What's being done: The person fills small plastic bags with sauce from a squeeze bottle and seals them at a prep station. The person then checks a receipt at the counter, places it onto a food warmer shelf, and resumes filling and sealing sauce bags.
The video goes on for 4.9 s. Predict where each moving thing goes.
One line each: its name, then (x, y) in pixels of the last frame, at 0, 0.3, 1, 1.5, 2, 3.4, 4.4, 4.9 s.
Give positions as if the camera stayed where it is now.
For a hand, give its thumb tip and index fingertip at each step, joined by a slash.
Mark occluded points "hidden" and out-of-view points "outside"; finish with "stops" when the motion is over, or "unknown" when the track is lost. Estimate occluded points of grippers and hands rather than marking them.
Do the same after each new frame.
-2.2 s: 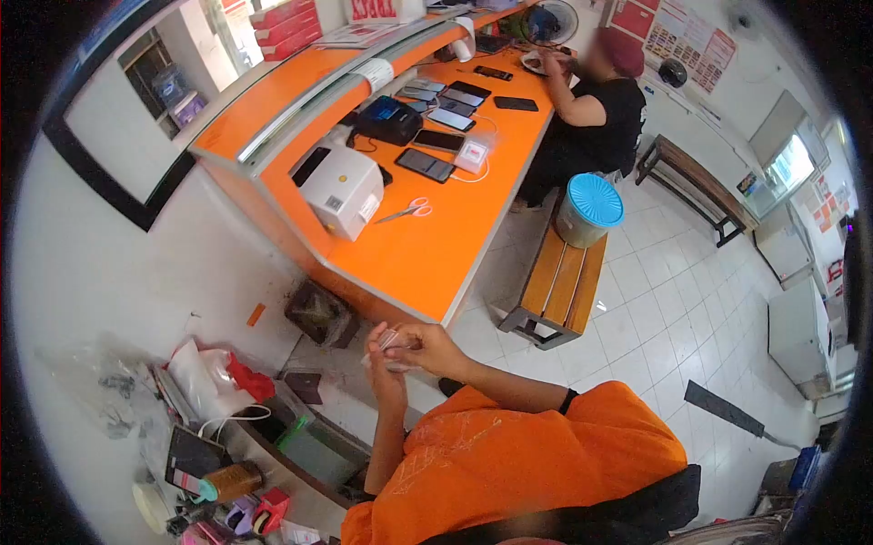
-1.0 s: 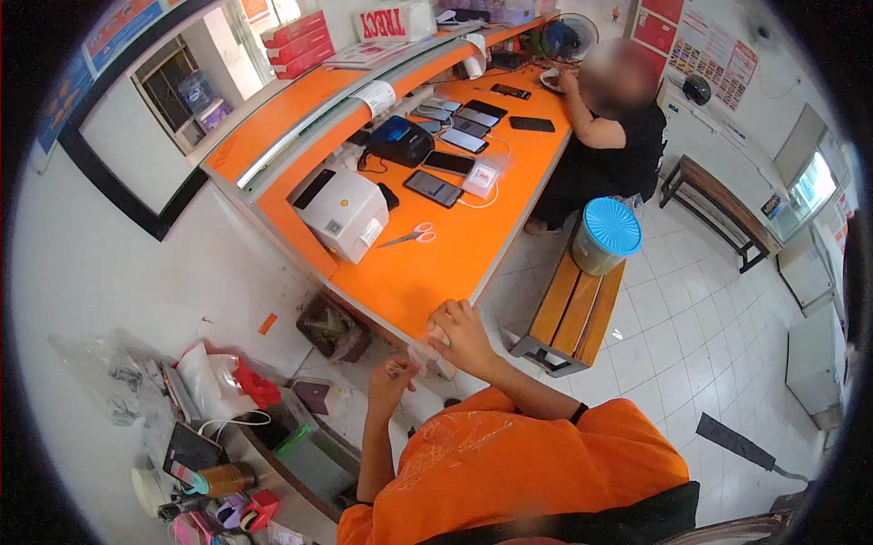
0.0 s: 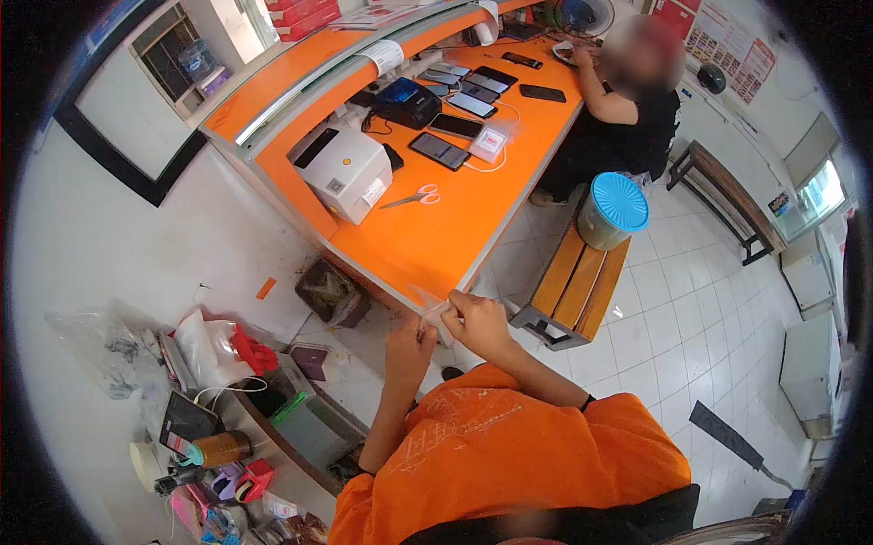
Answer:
sauce squeeze bottle with teal cap: (218, 450) (218, 450) (218, 450) (218, 450) (201, 469) (146, 476) (145, 449) (200, 432)
small clear plastic sauce bag: (430, 308) (436, 310) (319, 449) outside outside outside (216, 536) (182, 520)
left hand: (430, 327)/(425, 329) (441, 341)/(429, 338) (336, 454)/(303, 438) outside outside/(237, 541) outside/(194, 532) (185, 543)/(185, 509) (168, 541)/(170, 494)
right hand: (446, 315)/(453, 312) (443, 314)/(446, 296) (318, 444)/(288, 421) (234, 480)/(208, 446) (211, 485)/(180, 482) (141, 495)/(152, 528) (147, 481)/(140, 497) (200, 461)/(171, 432)

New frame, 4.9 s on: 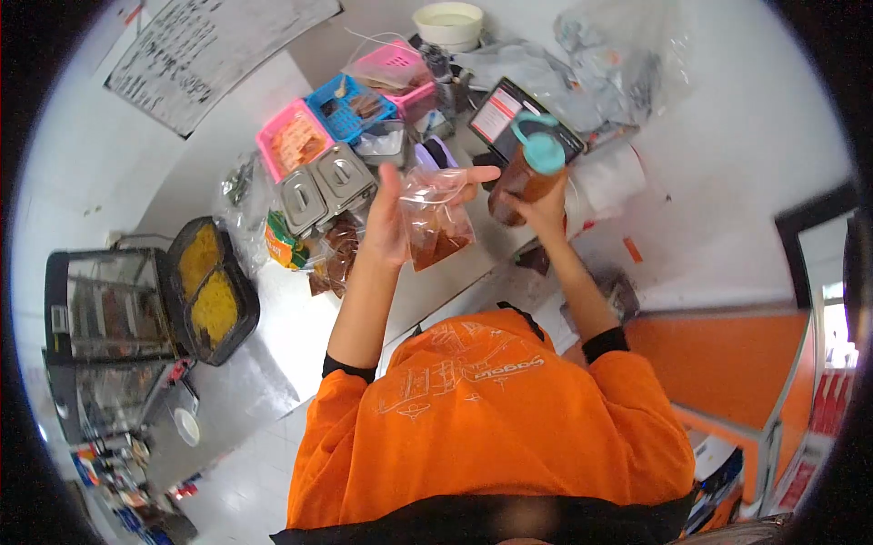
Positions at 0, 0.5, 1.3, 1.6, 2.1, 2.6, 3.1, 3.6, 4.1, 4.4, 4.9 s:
sauce squeeze bottle with teal cap: (528, 176) (486, 184) stops
small clear plastic sauce bag: (436, 218) (451, 172) (578, 316) (503, 361) hidden hidden hidden hidden hidden hidden hidden
small clear plastic sauce bag: hidden hidden hidden hidden hidden (555, 475) (562, 514) (534, 490) (469, 404) (435, 365) (351, 305)
left hand: (377, 171)/(479, 173) (458, 152)/(467, 126) (580, 302)/(578, 293) (485, 336)/(479, 329) (344, 278)/(348, 267) (535, 473)/(550, 465) (557, 517)/(554, 511) (537, 502)/(531, 494) (457, 416)/(445, 414) (421, 378)/(418, 369) (373, 305)/(363, 287)
right hand: (503, 193)/(551, 156) (491, 173)/(526, 149) (588, 331)/(597, 328) (515, 382)/(521, 379) (443, 388)/(453, 377) (548, 492)/(550, 487) (559, 524)/(569, 522) (539, 489)/(533, 483) (469, 410)/(477, 403) (450, 360)/(463, 346) (447, 237)/(497, 205)

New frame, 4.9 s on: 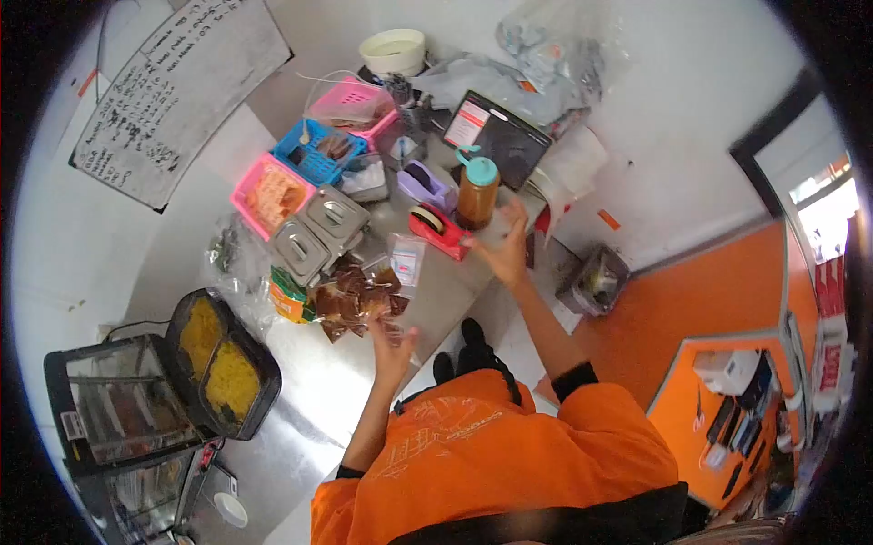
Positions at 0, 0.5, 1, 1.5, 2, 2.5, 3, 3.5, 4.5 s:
sauce squeeze bottle with teal cap: (476, 195) (459, 180) (467, 166) (447, 180) (511, 173) (555, 148) (498, 190) (481, 190) (481, 190)
small clear plastic sauce bag: (391, 334) (424, 302) (403, 335) (370, 366) (394, 344) (451, 272) (425, 214) (382, 225) hidden
left hand: (413, 328)/(397, 313) (408, 281)/(441, 268) (367, 306)/(450, 292) (321, 337)/(431, 313) (343, 292)/(450, 310) (426, 209)/(507, 242) (428, 197)/(442, 168) (358, 215)/(370, 215) (278, 452)/(282, 451)
right hand: (464, 247)/(500, 207) (456, 198)/(470, 152) (472, 184)/(446, 182) (457, 188)/(401, 231) (519, 191)/(460, 209) (565, 162)/(528, 141) (479, 202)/(515, 169) (429, 202)/(433, 178) (397, 279)/(403, 269)

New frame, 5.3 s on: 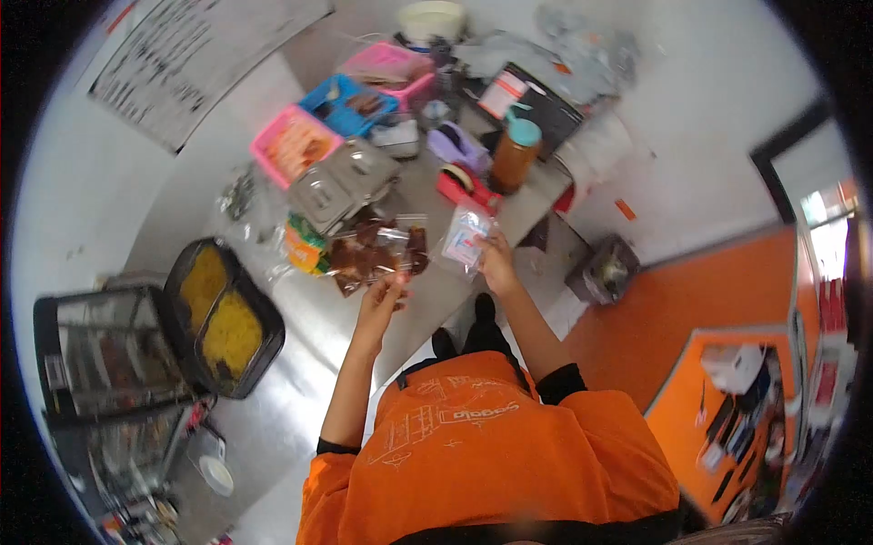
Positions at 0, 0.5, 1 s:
labeled pack of empty plastic bags: (467, 237) (552, 307) (640, 417)
left hand: (401, 285)/(409, 280) (558, 296)/(570, 302) (668, 383)/(651, 423)
right hand: (472, 237)/(476, 232) (566, 327)/(589, 307) (664, 413)/(673, 399)

